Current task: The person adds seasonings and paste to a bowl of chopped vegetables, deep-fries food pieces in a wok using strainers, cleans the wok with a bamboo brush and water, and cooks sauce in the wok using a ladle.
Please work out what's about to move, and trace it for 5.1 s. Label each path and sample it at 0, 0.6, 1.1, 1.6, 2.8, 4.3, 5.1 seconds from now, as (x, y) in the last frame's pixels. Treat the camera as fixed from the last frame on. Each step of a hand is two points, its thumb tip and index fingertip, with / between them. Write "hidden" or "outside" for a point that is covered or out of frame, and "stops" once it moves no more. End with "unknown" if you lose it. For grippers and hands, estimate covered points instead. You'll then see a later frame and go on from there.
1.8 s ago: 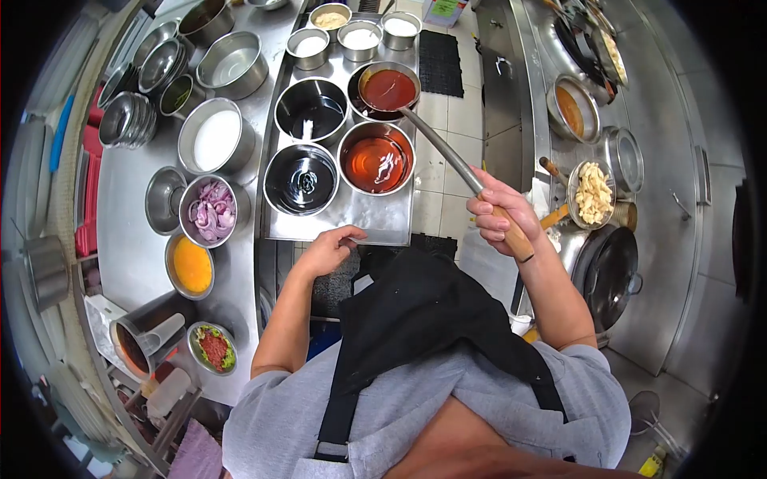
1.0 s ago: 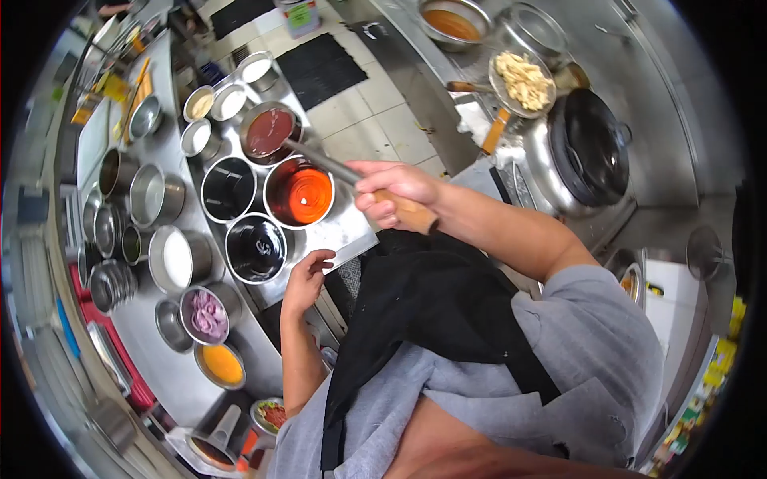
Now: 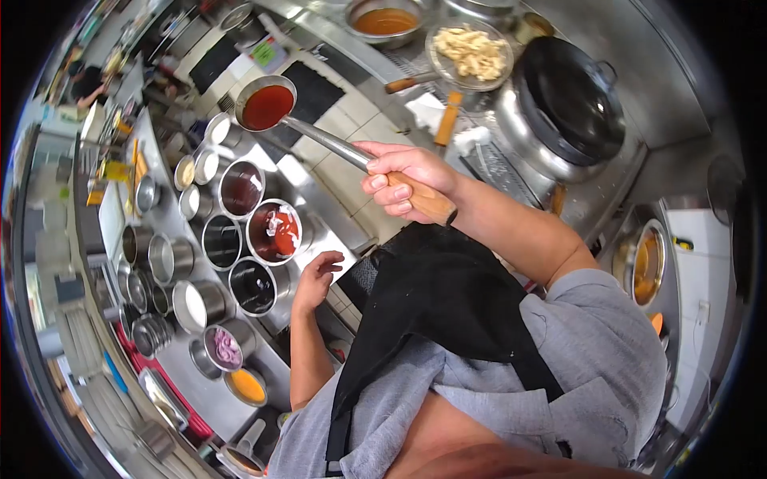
steel ladle with wooden handle: (332, 144) (611, 134) (630, 117) (604, 131) (252, 202) (624, 138) (613, 73)
left hand: (328, 279)/(340, 257) (400, 248)/(410, 236) (387, 237)/(400, 230) (382, 222)/(394, 210) (336, 300)/(336, 282) (439, 187)/(457, 173) (393, 144)/(407, 131)
right hand: (372, 166)/(344, 152) (624, 167)/(617, 148) (632, 169)/(640, 143) (590, 171)/(603, 158) (291, 209)/(281, 190) (625, 186)/(629, 158) (609, 123)/(617, 102)

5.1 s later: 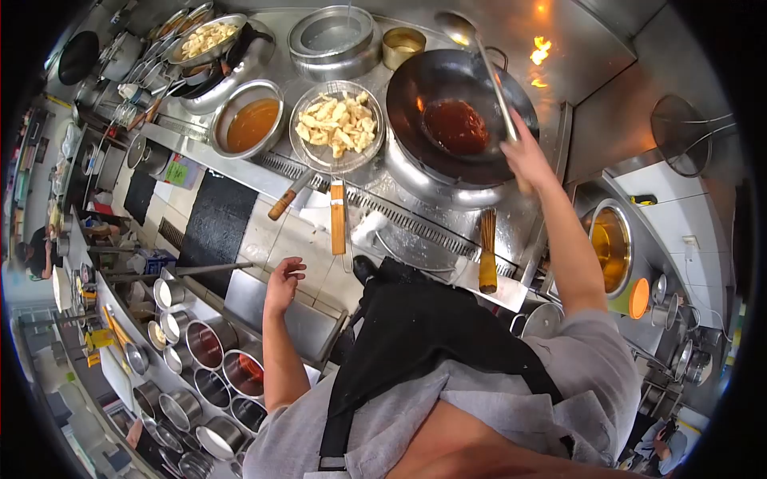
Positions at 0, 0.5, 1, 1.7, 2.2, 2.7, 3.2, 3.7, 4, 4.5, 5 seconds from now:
steel ladle with wooden handle: (493, 79) (395, 37) (317, 41) (397, 30) (316, 46) (359, 21) (447, 24) (490, 56) (303, 277) (219, 460) (219, 460)
left hand: (293, 283)/(300, 261) (280, 275)/(286, 258) (262, 258)/(269, 242) (275, 266)/(284, 253) (276, 275)/(282, 260) (277, 287)/(284, 272) (306, 315)/(311, 298) (334, 396)/(327, 383) (315, 427)/(304, 417) (226, 443)/(229, 436) (226, 423)/(227, 422)
right hand: (505, 149)/(509, 114) (394, 71)/(397, 52) (322, 40)/(321, 45) (400, 47)/(404, 45) (322, 49)/(318, 51) (373, 20)/(373, 24) (457, 46)/(456, 33) (487, 82)/(484, 79) (393, 317)/(366, 296) (257, 450)/(233, 444) (238, 451)/(220, 452)

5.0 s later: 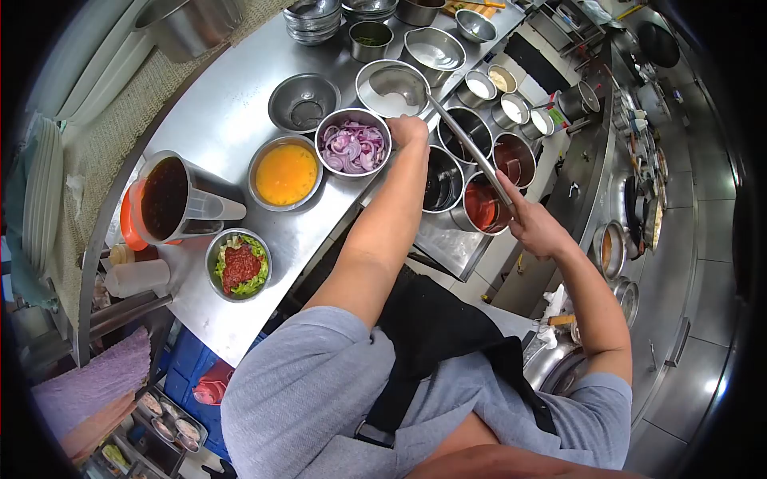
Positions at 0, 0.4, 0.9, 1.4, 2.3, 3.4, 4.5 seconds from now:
steel ladle with wooden handle: (460, 134) (461, 134) (458, 146) (579, 280) (637, 379) (567, 422) (578, 404)
left hand: (402, 117)/(400, 118) (401, 118)/(396, 118) (416, 121)/(419, 115) (443, 162)/(441, 148) (566, 314)/(574, 304) (579, 308)/(583, 308) (556, 324)/(555, 312)
right hand: (517, 223)/(504, 172) (532, 227)/(512, 170) (515, 222)/(496, 182) (568, 356)/(564, 310) (632, 380)/(628, 382) (546, 424)/(550, 428) (567, 413)/(562, 410)

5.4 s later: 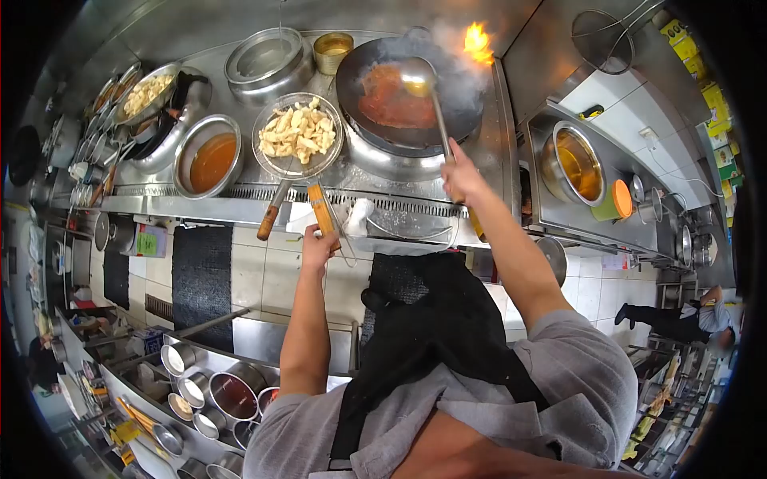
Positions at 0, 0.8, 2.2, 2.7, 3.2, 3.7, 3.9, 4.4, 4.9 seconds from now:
steel ladle with wooden handle: (440, 121) (442, 120) hidden hidden hidden (446, 157) stops
round white plate: hidden hidden hidden hidden hidden (193, 235) (313, 197) (591, 326) (560, 394)
left hand: (335, 233)/(323, 226) (321, 289)/(318, 288) unknown
right hand: (441, 168)/(448, 144) (453, 174)/(456, 147) (439, 183)/(444, 161) unknown

